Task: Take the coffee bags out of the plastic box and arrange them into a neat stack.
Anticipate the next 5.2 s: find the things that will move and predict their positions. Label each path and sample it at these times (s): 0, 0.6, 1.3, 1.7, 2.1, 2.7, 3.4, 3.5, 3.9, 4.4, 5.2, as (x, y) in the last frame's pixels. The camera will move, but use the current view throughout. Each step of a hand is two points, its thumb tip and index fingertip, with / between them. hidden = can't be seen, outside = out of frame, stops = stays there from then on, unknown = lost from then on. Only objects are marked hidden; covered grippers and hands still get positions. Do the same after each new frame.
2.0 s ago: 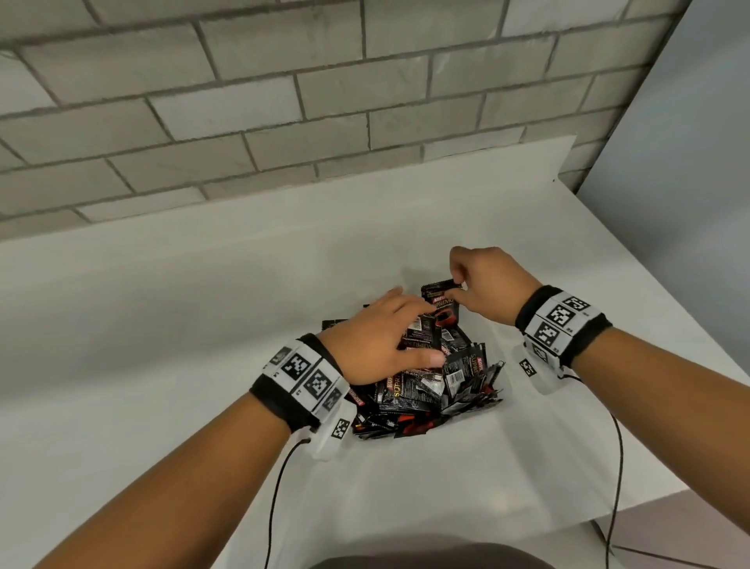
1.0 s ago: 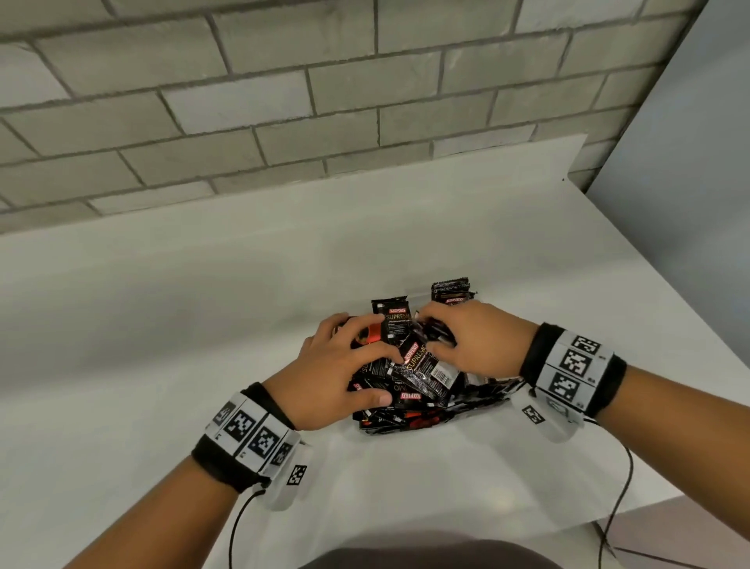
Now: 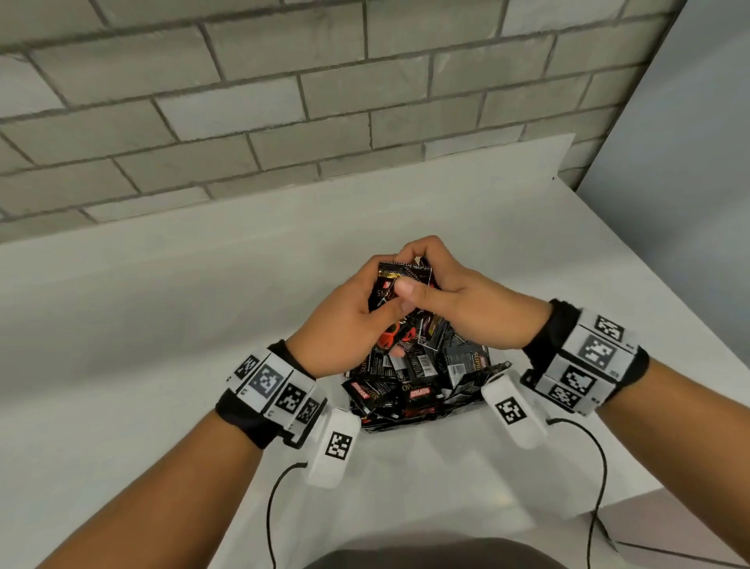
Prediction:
bunch of black and red coffee bags: (396, 303) (352, 310) (369, 301) (386, 298) (355, 287) (348, 295) (357, 287) (354, 291) (355, 301) (351, 299) (365, 310)
black and red coffee bag: hidden (431, 340) (444, 294) (388, 291) (348, 275) (340, 283) hidden hidden hidden hidden hidden
black and red coffee bag: hidden hidden hidden hidden hidden (455, 317) (351, 278) (348, 280) (353, 293) (348, 291) (348, 299)
black and red coffee bag: hidden hidden hidden hidden hidden hidden hidden hidden (436, 330) (466, 321) (432, 295)
left hand: (411, 296)/(408, 268) (354, 315)/(356, 307) (373, 302)/(373, 290) (401, 286)/(398, 286) (359, 283)/(355, 271) (353, 292)/(345, 279) (360, 290)/(354, 267) (355, 293)/(350, 271) (360, 303)/(354, 281) (354, 302)/(349, 282) (379, 318)/(373, 286)
right hand: (402, 281)/(396, 266) (464, 377)/(411, 321) (448, 312)/(456, 284) (395, 328)/(397, 291) (438, 303)/(447, 304) (466, 315)/(454, 316) (441, 362)/(442, 338) (438, 388)/(444, 330) (457, 344)/(432, 317) (464, 314)/(461, 299) (425, 305)/(418, 251)

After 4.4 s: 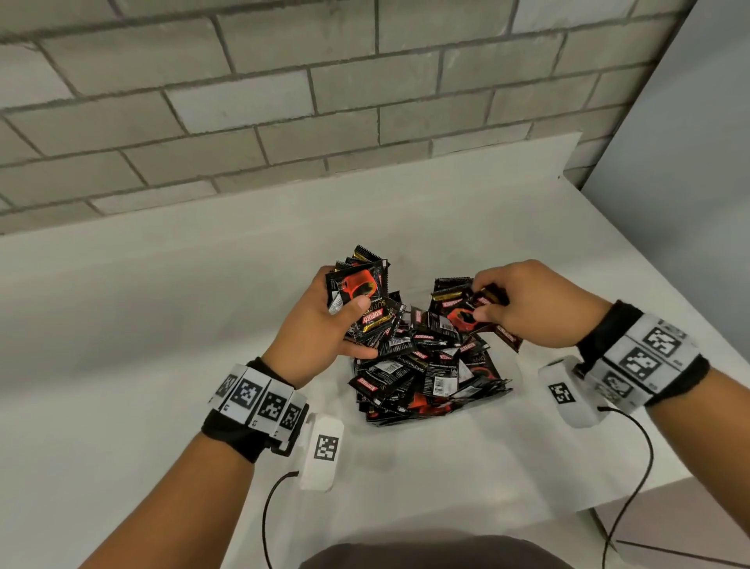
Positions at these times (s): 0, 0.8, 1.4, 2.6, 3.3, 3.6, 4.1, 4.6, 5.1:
bunch of black and red coffee bags: (361, 293) (375, 304) (353, 288) (354, 307) (352, 310) (354, 311) (351, 310) (351, 303) (363, 301)
black and red coffee bag: (475, 317) (444, 289) (369, 300) (371, 321) (367, 326) (372, 325) (367, 323) (369, 317) hidden
black and red coffee bag: hidden hidden (451, 310) (449, 299) stops
black and red coffee bag: hidden hidden hidden hidden hidden hidden hidden (445, 312) (409, 343)
black and red coffee bag: hidden hidden hidden hidden hidden hidden hidden (467, 275) (425, 289)
left hand: (364, 295)/(358, 276) (389, 311)/(383, 280) (359, 286)/(355, 265) (362, 310)/(354, 286) (359, 313)/(350, 286) (362, 314)/(352, 289) (359, 312)/(351, 286) (359, 302)/(347, 280) (377, 282)/(378, 282)
right hand: (473, 309)/(470, 294) (437, 299)/(431, 245) (464, 328)/(470, 324) (459, 285)/(459, 290) (456, 327)/(442, 321) (474, 364)/(434, 319) (461, 322)/(450, 319) (460, 294)/(461, 290) (413, 311)/(410, 291)

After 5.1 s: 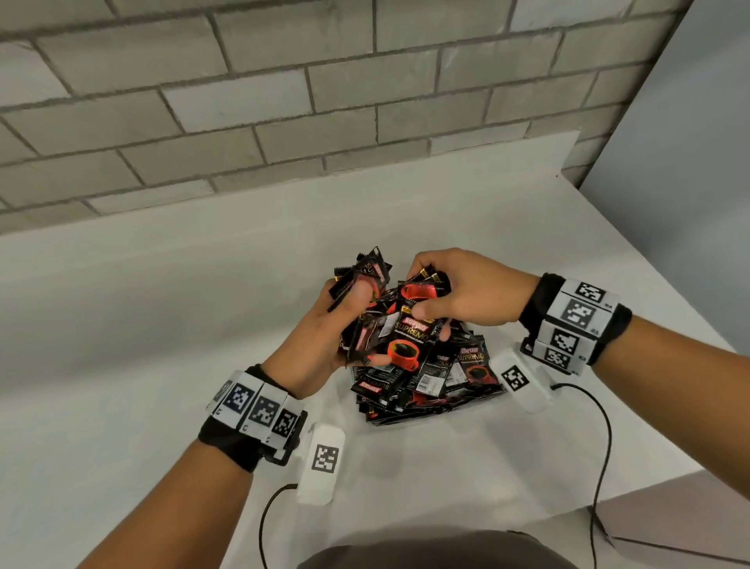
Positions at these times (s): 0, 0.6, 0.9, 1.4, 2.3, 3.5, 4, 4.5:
bunch of black and red coffee bags: (361, 300) (378, 323) (369, 312) (343, 307) (341, 313) (357, 306) (353, 307) (348, 312)
black and red coffee bag: (447, 293) (447, 293) (447, 293) (442, 298) (447, 303) hidden (451, 313) hidden
black and red coffee bag: (408, 343) (402, 340) (391, 330) (366, 324) (365, 327) (402, 301) (449, 277) (453, 301)
black and red coffee bag: (423, 289) (389, 283) (370, 276) (339, 272) (345, 280) (368, 267) (362, 274) (355, 280)
black and red coffee bag: hidden (360, 362) (350, 355) (327, 354) (326, 361) (354, 349) (344, 351) (335, 357)
left hand: (375, 282)/(377, 281) (396, 316)/(397, 292) (376, 306)/(377, 286) (349, 303)/(348, 281) (350, 311)/(349, 289) (373, 300)/(384, 281) (365, 304)/(368, 285) (355, 310)/(358, 287)
right hand: (412, 310)/(409, 290) (405, 292)/(372, 253) (433, 257)/(411, 234) (451, 318)/(450, 302) (456, 295)/(424, 296) (397, 304)/(385, 258) (458, 250)/(448, 252) (469, 290)/(468, 288)

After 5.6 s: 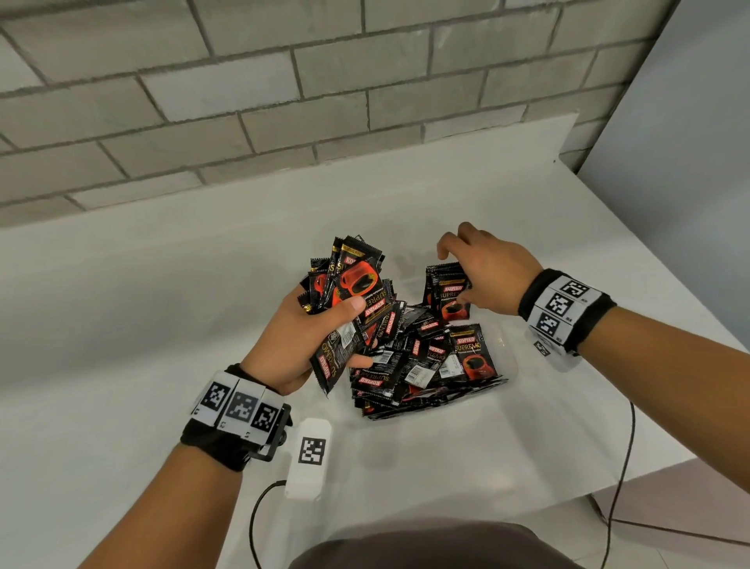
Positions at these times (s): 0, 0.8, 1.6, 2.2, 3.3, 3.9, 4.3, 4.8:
bunch of black and red coffee bags: (347, 307) (349, 310) (339, 310) (342, 312) (327, 301) (333, 309) (335, 312) (342, 316)
black and red coffee bag: (357, 273) (452, 244) (452, 298) (453, 306) (451, 310) (451, 310) (451, 310) hidden
black and red coffee bag: hidden hidden hidden hidden (449, 276) (449, 267) (458, 283) (453, 303)
black and red coffee bag: hidden (354, 278) (342, 278) (347, 280) (325, 269) (334, 276) (337, 279) (345, 285)
black and red coffee bag: (336, 353) (341, 355) (331, 354) (333, 355) (323, 344) (328, 353) (328, 356) (332, 363)
left hand: (358, 303)/(359, 281) (363, 308)/(368, 292) (350, 307)/(354, 291) (353, 308)/(356, 290) (339, 294)/(350, 284) (344, 303)/(351, 291) (344, 307)/(350, 290) (351, 313)/(355, 297)
right hand: (465, 301)/(446, 256) (469, 251)/(451, 242) (459, 293)/(456, 282) (460, 285)/(448, 285) (465, 263)/(452, 255) (469, 257)/(469, 262) (476, 279)/(469, 262) (462, 297)/(469, 284)

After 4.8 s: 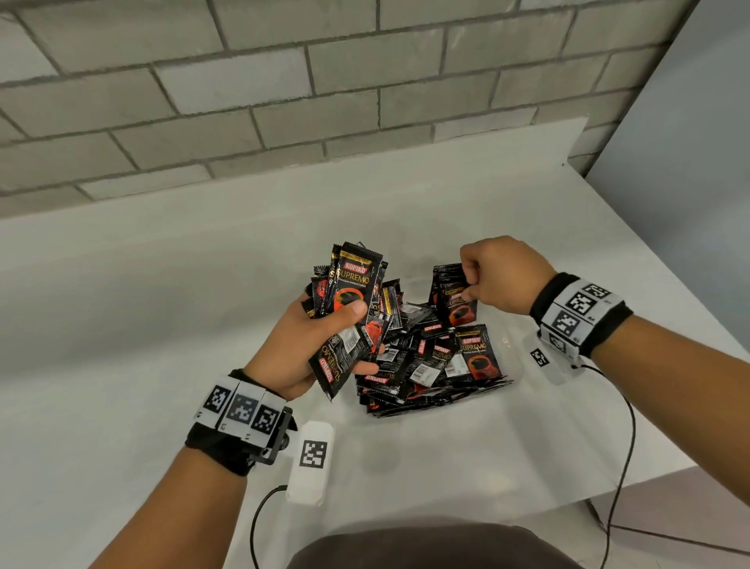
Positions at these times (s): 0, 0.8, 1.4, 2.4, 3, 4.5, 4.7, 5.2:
bunch of black and red coffee bags: (349, 313) (375, 328) (352, 319) (338, 287) (349, 290) (352, 307) (355, 307) (386, 325)
black and red coffee bag: (354, 282) (412, 290) (474, 301) hidden hidden hidden hidden hidden
black and red coffee bag: (339, 359) (360, 373) (338, 359) (348, 321) (411, 317) (468, 308) stops
black and red coffee bag: hidden hidden (370, 279) (341, 253) (355, 257) (363, 274) (369, 274) (410, 284)
left hand: (359, 310)/(363, 294) (392, 325)/(404, 307) (362, 312)/(371, 297) (344, 278)/(349, 272) (355, 283)/(362, 278) (362, 303)/(363, 293) (364, 302)/(368, 293) (399, 314)/(410, 297)
right hand: (468, 297)/(476, 284) (426, 277)/(428, 268) (484, 290)/(482, 283) (412, 302)/(434, 292) (416, 305)/(397, 301) (473, 296)/(472, 288) (467, 302)/(471, 285) (414, 300)/(417, 274)

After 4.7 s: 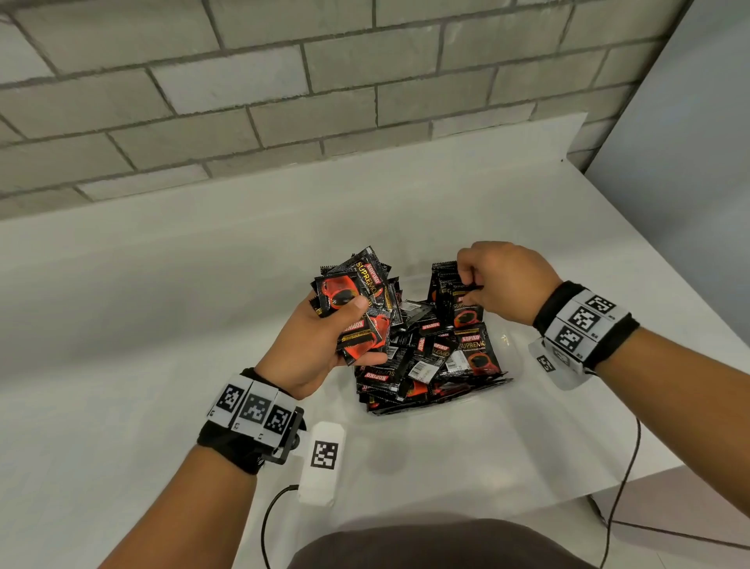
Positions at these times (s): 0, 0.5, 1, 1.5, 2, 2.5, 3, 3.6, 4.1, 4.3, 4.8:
bunch of black and red coffee bags: (354, 305) (384, 323) (373, 325) (364, 319) (364, 320) (363, 320) (375, 316) (376, 315) (367, 313) stops
black and red coffee bag: (367, 272) (408, 282) (427, 274) (465, 256) (473, 285) (472, 307) (471, 315) (471, 315) (471, 315) hidden hidden
black and red coffee bag: hidden hidden hidden (398, 304) (398, 307) (396, 307) (407, 303) (434, 291) (463, 264) (488, 276) (475, 307)
left hand: (363, 300)/(366, 291) (397, 312)/(408, 295) (385, 312)/(394, 302) (368, 310)/(376, 304) (369, 312)/(377, 304) (369, 310)/(374, 301) (380, 307)/(388, 297) (384, 307)/(393, 301) (368, 304)/(377, 301) (373, 307)/(382, 303) (369, 308)/(376, 307)
right hand: (466, 299)/(469, 283) (412, 297)/(415, 272) (453, 258)/(456, 251) (502, 245)/(491, 254) (502, 291)/(496, 243) (486, 296)/(482, 295) (460, 289)/(467, 285) (442, 282)/(434, 267) (470, 285)/(470, 282) (473, 301)/(475, 264) (478, 296)/(472, 291)

